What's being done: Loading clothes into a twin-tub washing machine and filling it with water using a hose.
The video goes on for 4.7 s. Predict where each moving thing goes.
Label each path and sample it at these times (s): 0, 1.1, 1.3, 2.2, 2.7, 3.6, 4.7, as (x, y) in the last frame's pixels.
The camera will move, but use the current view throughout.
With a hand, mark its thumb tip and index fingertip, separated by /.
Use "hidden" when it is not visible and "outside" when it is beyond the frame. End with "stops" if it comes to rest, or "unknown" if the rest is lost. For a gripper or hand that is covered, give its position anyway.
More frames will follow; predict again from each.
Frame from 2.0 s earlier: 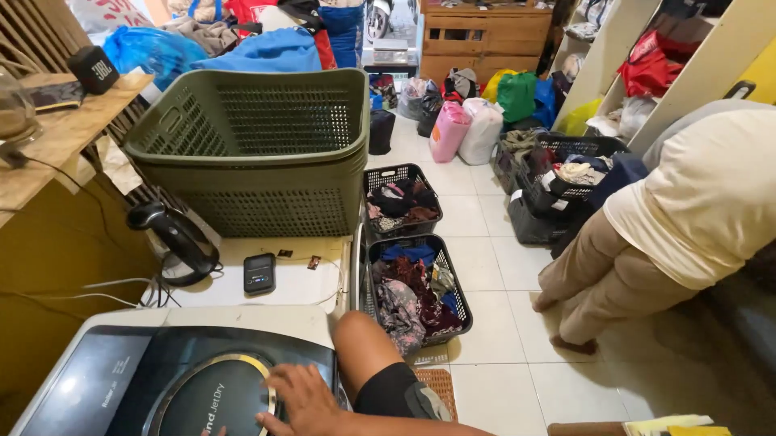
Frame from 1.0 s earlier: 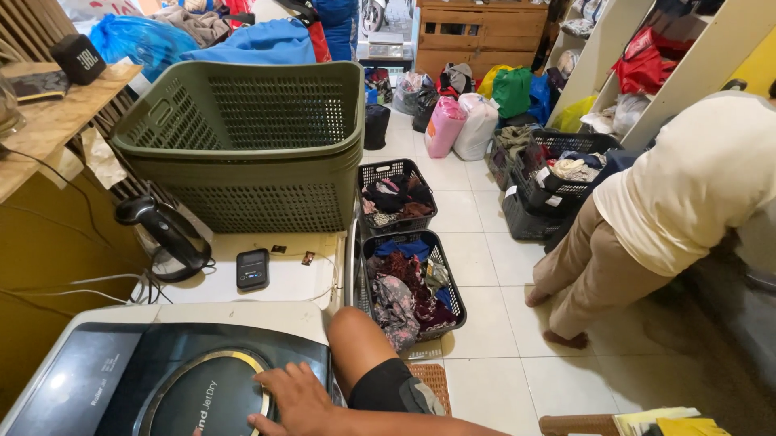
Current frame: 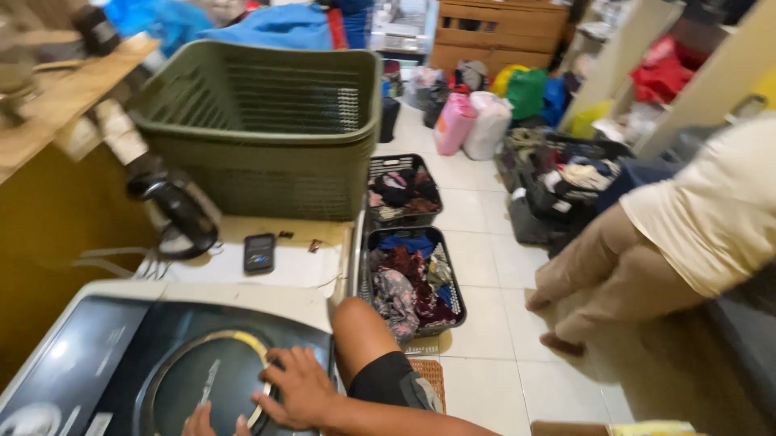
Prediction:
right hand: (254, 396)/(263, 379) (234, 405)/(243, 386) (239, 401)/(242, 386) (242, 397)/(248, 380) (244, 399)/(250, 365) (250, 388)/(259, 349) (245, 392)/(254, 381)

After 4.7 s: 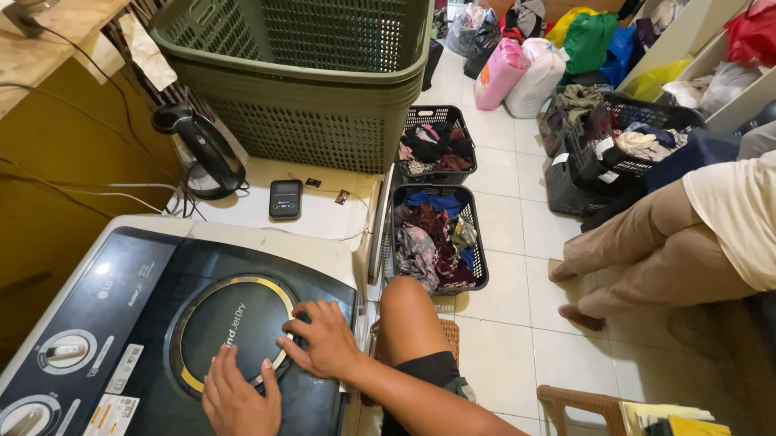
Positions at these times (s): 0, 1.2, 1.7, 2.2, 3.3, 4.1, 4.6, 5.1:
left hand: (263, 362)/(234, 351) (264, 362)/(242, 352) (264, 361)/(237, 349) (264, 361)/(246, 355) (264, 359)/(222, 351) (262, 360)/(229, 351) (262, 360)/(249, 356) (261, 361)/(219, 355)
right hand: (278, 340)/(286, 331) (281, 340)/(285, 314) (277, 343)/(286, 333) (277, 344)/(286, 332) (277, 346)/(281, 309) (278, 345)/(285, 308) (277, 345)/(285, 321) (276, 345)/(285, 326)

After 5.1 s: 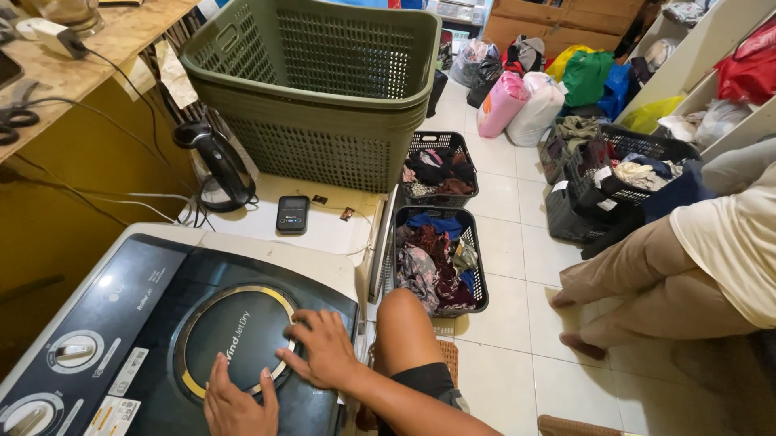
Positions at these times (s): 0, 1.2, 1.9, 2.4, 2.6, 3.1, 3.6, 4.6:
left hand: (261, 368)/(221, 360) (264, 370)/(245, 361) (263, 369)/(228, 355) (266, 370)/(249, 361) (263, 368)/(227, 357) (265, 369)/(246, 361) (265, 370)/(249, 360) (265, 369)/(234, 355)
right hand: (278, 352)/(287, 334) (279, 352)/(292, 311) (277, 353)/(286, 313) (278, 351)/(286, 327) (278, 351)/(286, 328) (282, 349)/(297, 310) (280, 349)/(289, 323) (280, 350)/(287, 320)

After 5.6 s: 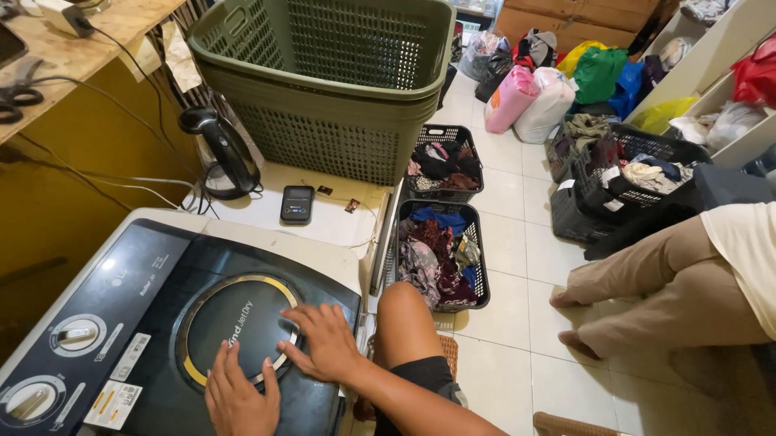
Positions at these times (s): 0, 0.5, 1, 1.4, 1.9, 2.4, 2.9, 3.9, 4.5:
left hand: (264, 360)/(234, 345) (265, 362)/(243, 347) (267, 362)/(242, 345) (277, 359)/(255, 345) (278, 345)/(261, 333) (276, 360)/(236, 336) (262, 370)/(233, 353) (265, 365)/(222, 357) (263, 369)/(248, 363)
right hand: (279, 344)/(282, 314) (283, 339)/(292, 312) (284, 338)/(290, 312) (292, 337)/(296, 308) (276, 344)/(289, 317) (275, 345)/(279, 333) (276, 348)/(284, 320) stops

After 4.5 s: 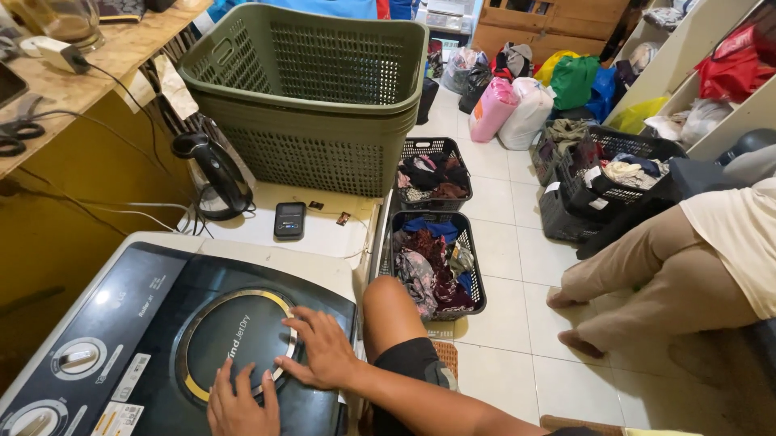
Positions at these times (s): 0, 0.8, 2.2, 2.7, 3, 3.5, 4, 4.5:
left hand: (266, 373)/(252, 368) (264, 374)/(220, 367) (266, 378)/(220, 367) (266, 377)/(220, 366) (264, 376)/(251, 368) (265, 378)/(218, 366) (262, 376)/(228, 366) (265, 375)/(234, 361)
right hand: (278, 359)/(286, 323) (276, 358)/(281, 340) (277, 359)/(285, 339) (274, 363)/(282, 339) (279, 357)/(290, 318) (275, 360)/(278, 337) (276, 359)/(284, 325) (274, 360)/(279, 323)

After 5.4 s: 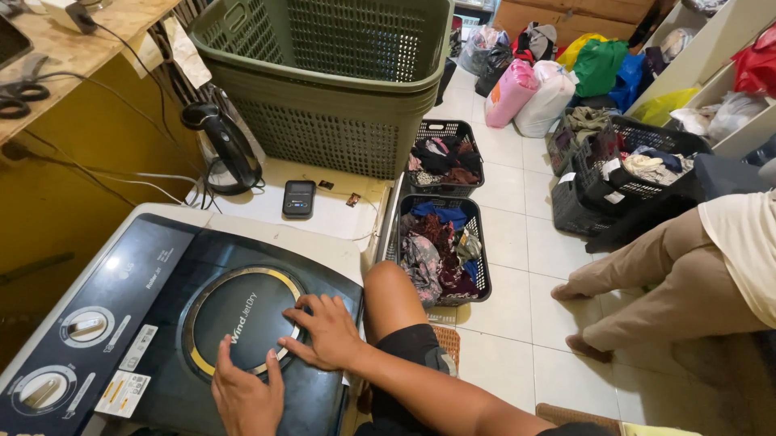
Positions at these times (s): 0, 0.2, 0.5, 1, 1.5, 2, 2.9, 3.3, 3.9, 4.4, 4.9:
left hand: (271, 354)/(224, 342) (264, 353)/(256, 347) (268, 355)/(224, 343) (267, 354)/(249, 344) (269, 354)/(257, 345) (270, 354)/(227, 339) (271, 354)/(257, 344) (269, 353)/(240, 340) (269, 354)/(226, 341) (270, 352)/(229, 336) (269, 353)/(244, 341)
right hand: (281, 340)/(285, 314) (282, 341)/(287, 310) (282, 340)/(291, 305) (283, 339)/(295, 295) (284, 337)/(292, 302) (282, 337)/(287, 313) (280, 339)/(285, 297) (281, 338)/(285, 313) (281, 338)/(287, 299) (283, 339)/(290, 302) (281, 340)/(293, 294)

